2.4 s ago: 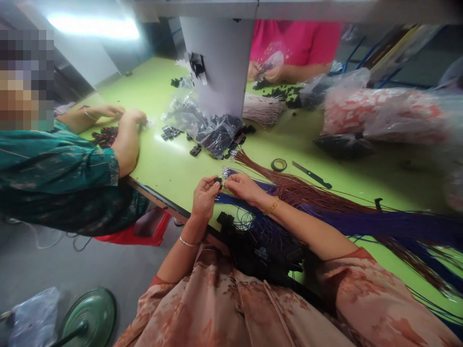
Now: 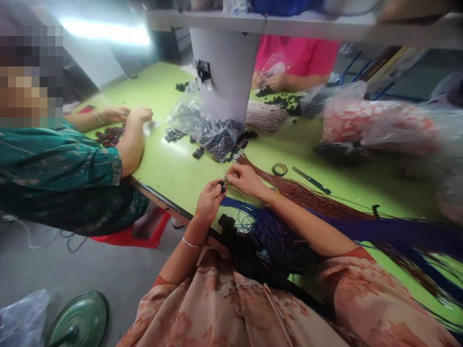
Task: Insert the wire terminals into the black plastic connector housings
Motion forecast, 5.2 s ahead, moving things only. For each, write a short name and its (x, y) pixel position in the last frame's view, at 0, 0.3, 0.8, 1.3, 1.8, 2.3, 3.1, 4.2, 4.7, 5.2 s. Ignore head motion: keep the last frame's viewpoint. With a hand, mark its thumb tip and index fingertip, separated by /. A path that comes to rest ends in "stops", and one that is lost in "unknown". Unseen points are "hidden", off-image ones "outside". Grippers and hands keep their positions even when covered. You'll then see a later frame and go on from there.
black plastic connector housing: (198, 153) (198, 153) (198, 153) (198, 153) (198, 153) (198, 153) (198, 153) (198, 153) (198, 152) (196, 168)
left hand: (223, 185)/(221, 182) (222, 185)/(221, 181) (223, 186)/(221, 181) (228, 187)/(223, 183) (230, 187)/(226, 184) (228, 187)/(225, 183) (228, 187)/(225, 183) (312, 275)/(325, 271) (198, 156)/(196, 153) (201, 172)/(198, 163)
right hand: (228, 177)/(229, 180) (230, 185)/(234, 190) (230, 187)/(236, 193) (230, 189)/(236, 194) (249, 170)/(249, 171) (234, 175)/(234, 178) (234, 185)/(240, 191) (228, 196)/(229, 197) (225, 196)/(226, 198) (224, 190)/(223, 192)

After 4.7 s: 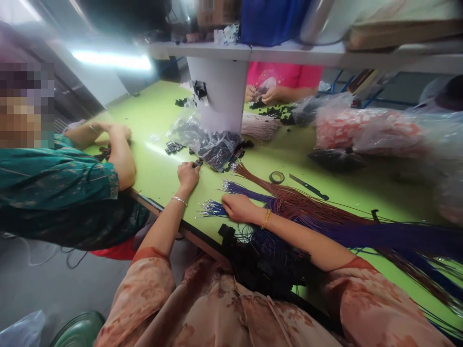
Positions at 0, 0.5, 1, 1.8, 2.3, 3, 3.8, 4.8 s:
black plastic connector housing: (198, 163) (196, 179) (215, 197) (219, 199) (219, 202) (219, 196) (224, 198) (228, 199)
left hand: (198, 166)/(196, 163) (200, 183)/(197, 173) (216, 201)/(216, 188) (220, 205)/(220, 192) (222, 207)/(221, 194) (220, 195)/(219, 189) (224, 195)/(224, 192) (229, 194)/(226, 195)
right hand: (225, 205)/(226, 207) (223, 200)/(222, 201) (226, 200)/(226, 201) (225, 204)/(225, 206) (226, 201)/(227, 205) (237, 183)/(239, 186) (233, 199)/(234, 200) (233, 201)/(234, 203)

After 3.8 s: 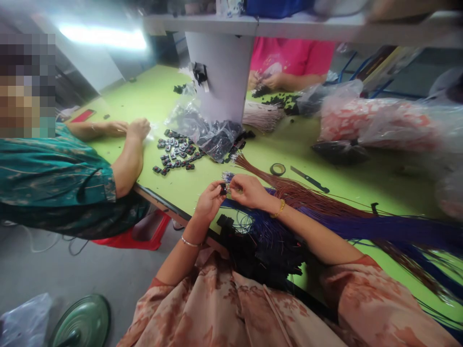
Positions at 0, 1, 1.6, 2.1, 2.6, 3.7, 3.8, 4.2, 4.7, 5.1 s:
black plastic connector housing: (223, 189) (227, 190) (228, 190) (228, 190) (227, 190) (228, 191) (229, 191) (233, 193) hidden hidden
left hand: (223, 186)/(223, 183) (228, 185)/(225, 186) (228, 187)/(226, 187) (229, 186)/(226, 186) (227, 188)/(225, 185) (229, 189)/(226, 186) (229, 189)/(226, 187) (237, 195)/(234, 191) (263, 220)/(269, 213) (189, 174)/(195, 172)
right hand: (232, 190)/(233, 191) (232, 192)/(233, 194) (252, 165)/(253, 167) (255, 164)/(254, 165) (234, 174)/(234, 176) (232, 190)/(234, 191) (233, 189)/(234, 192) (238, 183)/(239, 189) (228, 202)/(228, 203) (230, 201)/(229, 199)

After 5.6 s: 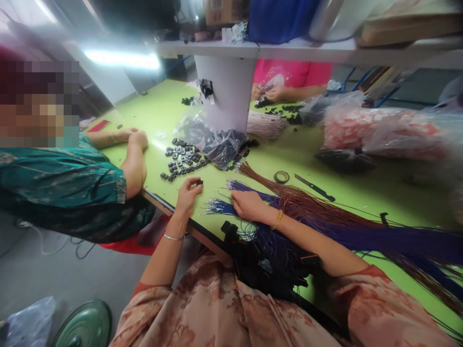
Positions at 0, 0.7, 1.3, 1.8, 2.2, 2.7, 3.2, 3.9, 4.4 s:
black plastic connector housing: (199, 182) (218, 195) (221, 200) (223, 203) (223, 198) (225, 194) (225, 193) (227, 194) (231, 194)
left hand: (202, 185)/(200, 179) (217, 195)/(218, 189) (222, 198)/(220, 193) (224, 201)/(220, 198) (224, 198)/(222, 194) (226, 193)/(223, 189) (224, 192)/(224, 188) (229, 193)/(225, 191) (232, 192)/(228, 190)
right hand: (235, 202)/(234, 202) (229, 200)/(231, 202) (227, 202)/(229, 204) (228, 201)/(231, 205) (248, 185)/(248, 188) (236, 184)/(235, 186) (234, 195)/(236, 196) (233, 197)/(234, 198) (248, 176)/(248, 178)

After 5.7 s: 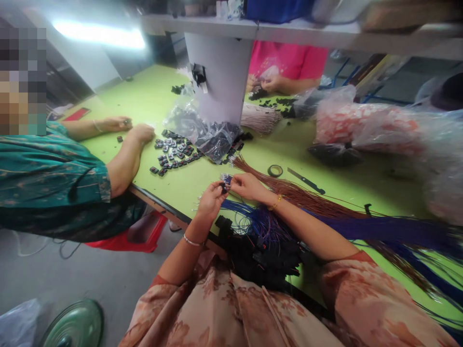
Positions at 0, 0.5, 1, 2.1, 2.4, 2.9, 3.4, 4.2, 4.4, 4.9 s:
black plastic connector housing: hidden hidden hidden hidden (160, 173) (184, 179) (206, 183) (214, 187) (217, 189) (219, 191)
left hand: (224, 186)/(222, 183) (226, 187)/(222, 184) (228, 189)/(225, 185) (266, 235)/(274, 229) (161, 175)/(165, 170) (184, 182)/(187, 176) (207, 187)/(208, 177) (215, 188)/(214, 182) (219, 190)/(217, 183) (221, 190)/(220, 184)
right hand: (230, 186)/(237, 189) (232, 188)/(236, 190) (230, 189)/(234, 191) (223, 194)/(223, 195) (219, 191)/(218, 193) (220, 189)/(220, 192) (222, 190)/(224, 194) (222, 191)/(227, 195) (222, 191)/(227, 196) (232, 180)/(233, 183)

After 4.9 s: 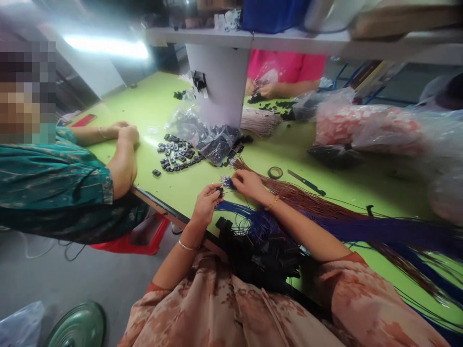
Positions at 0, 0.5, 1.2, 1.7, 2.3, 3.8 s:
right hand: (233, 182)/(234, 186) (232, 181)/(232, 184) (228, 192)/(230, 193) (229, 193)/(230, 193) (230, 191)/(230, 193) (231, 188)/(237, 193)

